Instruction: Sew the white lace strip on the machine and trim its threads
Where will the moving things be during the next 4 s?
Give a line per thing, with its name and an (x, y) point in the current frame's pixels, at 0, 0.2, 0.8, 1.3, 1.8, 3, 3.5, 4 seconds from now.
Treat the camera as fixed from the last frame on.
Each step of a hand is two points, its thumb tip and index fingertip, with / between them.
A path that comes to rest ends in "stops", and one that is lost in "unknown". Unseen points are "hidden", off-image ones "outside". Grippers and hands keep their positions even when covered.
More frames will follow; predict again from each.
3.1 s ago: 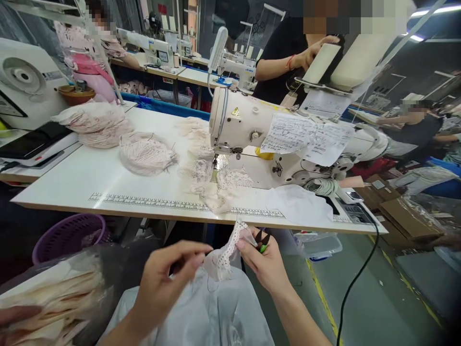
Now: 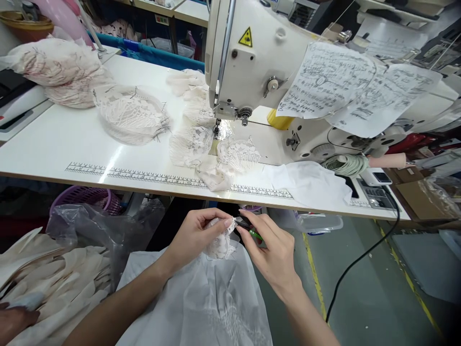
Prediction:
white lace piece with sheer mesh: (221, 238) (221, 238) (222, 238) (223, 240) (222, 251) (202, 258) (219, 268) (236, 236)
green and black thread snips: (251, 231) (251, 231) (249, 229) (265, 230) (262, 228) hidden (274, 253) (260, 242)
left hand: (233, 219)/(237, 222) (233, 219)/(237, 222) (234, 219)/(238, 222) (235, 222)/(237, 228) (234, 226)/(236, 236) (229, 252)/(223, 261) (221, 273)/(233, 241) (225, 246)/(233, 229)
right hand: (243, 226)/(240, 212) (242, 226)/(240, 212) (241, 226)/(240, 211) (248, 225)/(246, 209) (244, 218)/(242, 225) (252, 244)/(246, 243) (265, 261)/(267, 276) (279, 212)/(274, 229)

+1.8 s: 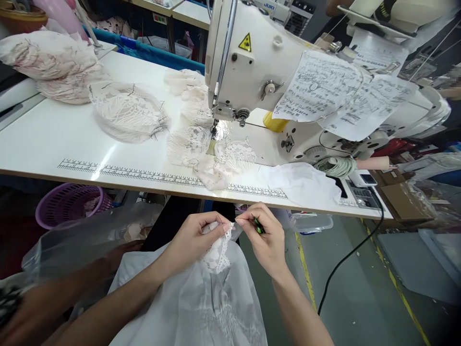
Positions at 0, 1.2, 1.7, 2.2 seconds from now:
white lace piece with sheer mesh: (219, 248) (199, 256) (216, 264) (233, 234)
green and black thread snips: (258, 226) hidden (270, 248) (256, 238)
left hand: (231, 224)/(232, 234) (226, 249)/(220, 258) (218, 269)/(230, 239) (222, 244)/(230, 227)
right hand: (240, 216)/(239, 223) (248, 241)/(242, 240) (262, 255)/(263, 270) (275, 209)/(270, 226)

